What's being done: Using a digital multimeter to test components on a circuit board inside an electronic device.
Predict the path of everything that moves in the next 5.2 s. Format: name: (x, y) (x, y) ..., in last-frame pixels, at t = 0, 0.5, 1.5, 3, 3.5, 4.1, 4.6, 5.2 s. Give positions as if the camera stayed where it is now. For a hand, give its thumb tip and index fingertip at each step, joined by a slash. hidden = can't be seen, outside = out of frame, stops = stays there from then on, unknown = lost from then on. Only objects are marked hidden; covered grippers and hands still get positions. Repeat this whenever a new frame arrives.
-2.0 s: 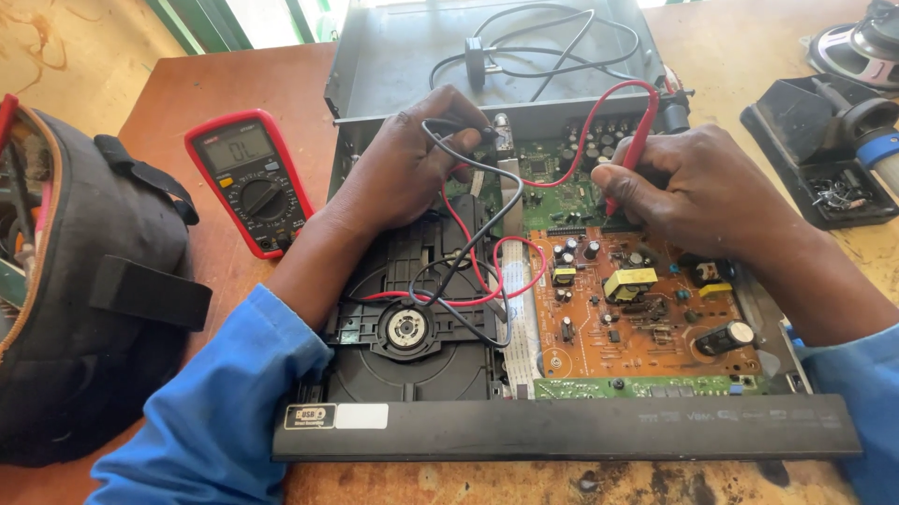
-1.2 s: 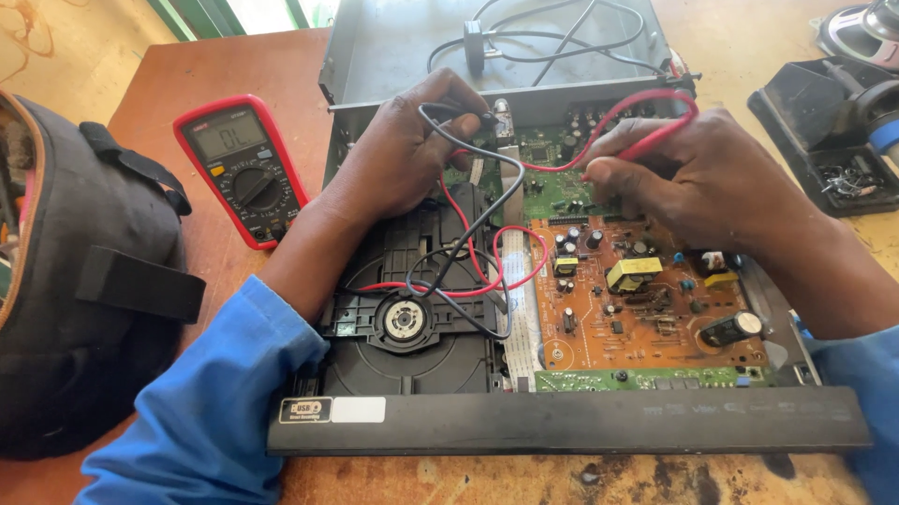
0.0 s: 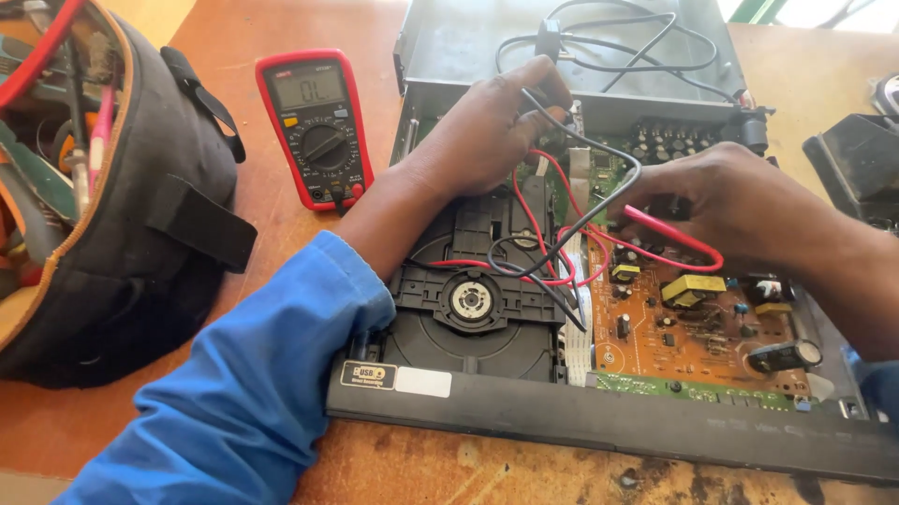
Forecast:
red multimeter probe: (653, 224) (624, 234) (726, 169) (742, 167) (737, 171) (728, 172) stops
right hand: (634, 266)/(615, 222) (627, 224)/(597, 236) (706, 196)/(700, 188) (714, 195)/(717, 195) (712, 199)/(718, 199) (704, 205)/(708, 196) (704, 205)/(712, 195) (703, 208)/(723, 197)

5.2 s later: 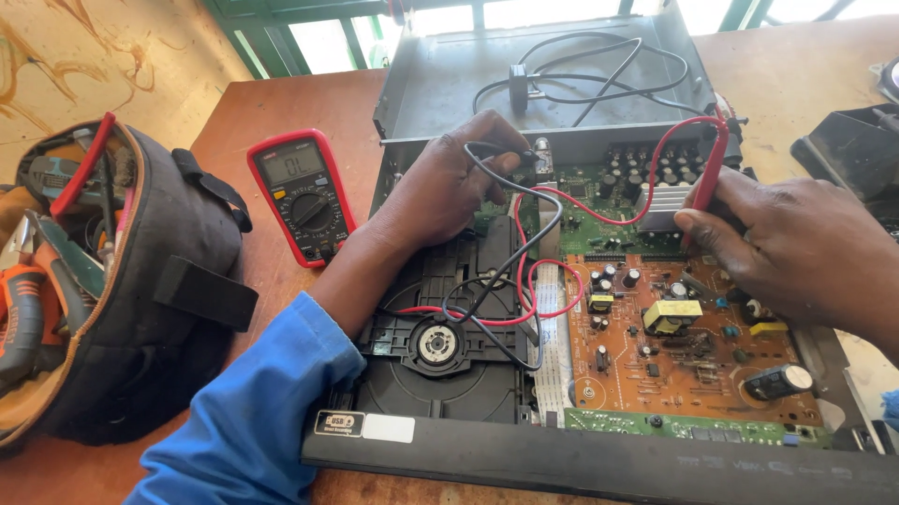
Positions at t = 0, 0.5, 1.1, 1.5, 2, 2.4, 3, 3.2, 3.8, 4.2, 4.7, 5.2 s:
right hand: (691, 225)/(714, 210) (690, 225)/(715, 212) (690, 227)/(719, 213) (689, 226)/(711, 209) (683, 221)/(700, 209) (680, 223)/(693, 208) (688, 217)/(703, 217) (688, 212)/(695, 225) stops

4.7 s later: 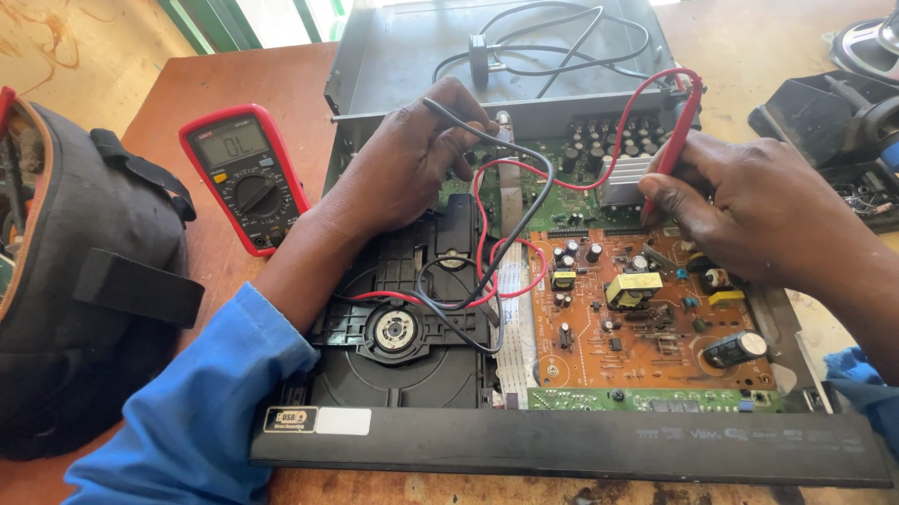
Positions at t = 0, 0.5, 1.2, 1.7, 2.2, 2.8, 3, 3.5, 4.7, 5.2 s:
right hand: (649, 187)/(656, 196) (650, 191)/(661, 193) (651, 193)/(659, 200) (647, 190)/(656, 200) (649, 197)/(654, 200) (646, 190)/(653, 204) (647, 186)/(651, 197) (646, 189)/(647, 208) (643, 189)/(643, 209) (644, 188)/(642, 199)

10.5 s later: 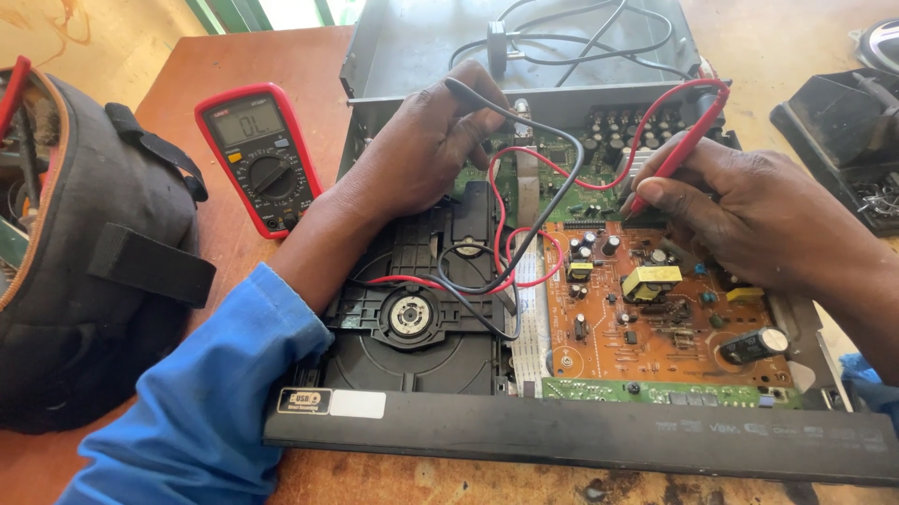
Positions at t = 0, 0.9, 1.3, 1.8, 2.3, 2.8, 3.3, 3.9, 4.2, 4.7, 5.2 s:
red multimeter probe: (676, 156) (660, 210) (631, 303) (632, 305) (632, 309) (634, 312) (645, 292) (647, 276) (648, 274) (704, 207) (744, 142)
right hand: (651, 186)/(643, 188) (616, 259)/(612, 258) (594, 346)/(586, 349) (599, 349)/(593, 348) (598, 348)/(588, 347) (598, 353)/(587, 349) (608, 327)/(586, 337) (610, 290)/(639, 341) (610, 290)/(639, 337) (662, 213)/(644, 265) (699, 143)/(719, 192)

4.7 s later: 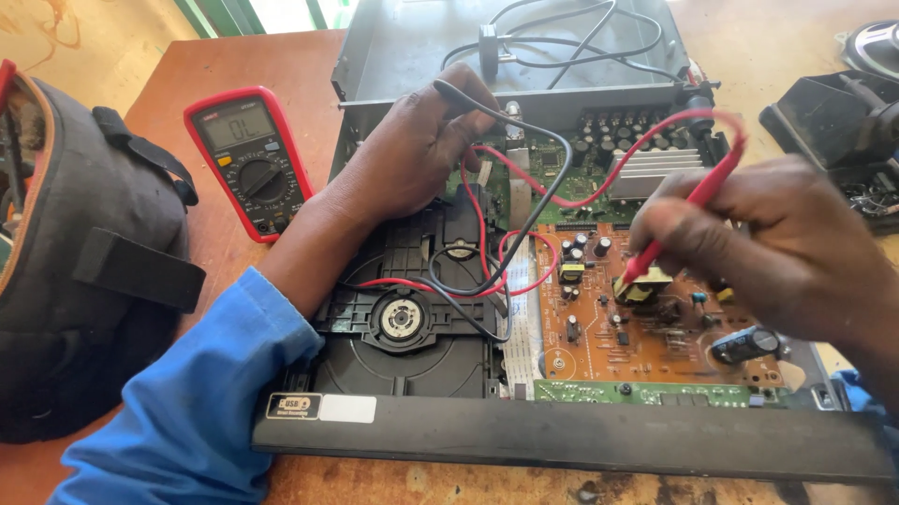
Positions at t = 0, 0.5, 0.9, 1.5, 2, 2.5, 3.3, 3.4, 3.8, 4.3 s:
red multimeter probe: (691, 208) (731, 142) (700, 165) (700, 167) (776, 113) (738, 137) (730, 142) (728, 141) (744, 146) (741, 139)
right hand: (650, 214)/(634, 266) (687, 144)/(708, 192) (668, 168)/(676, 211) (665, 167)/(669, 223) (737, 112)/(781, 165) (703, 148)/(726, 177) (706, 149)/(713, 145) (701, 152)/(710, 137) (706, 158)/(728, 173) (702, 158)/(726, 166)

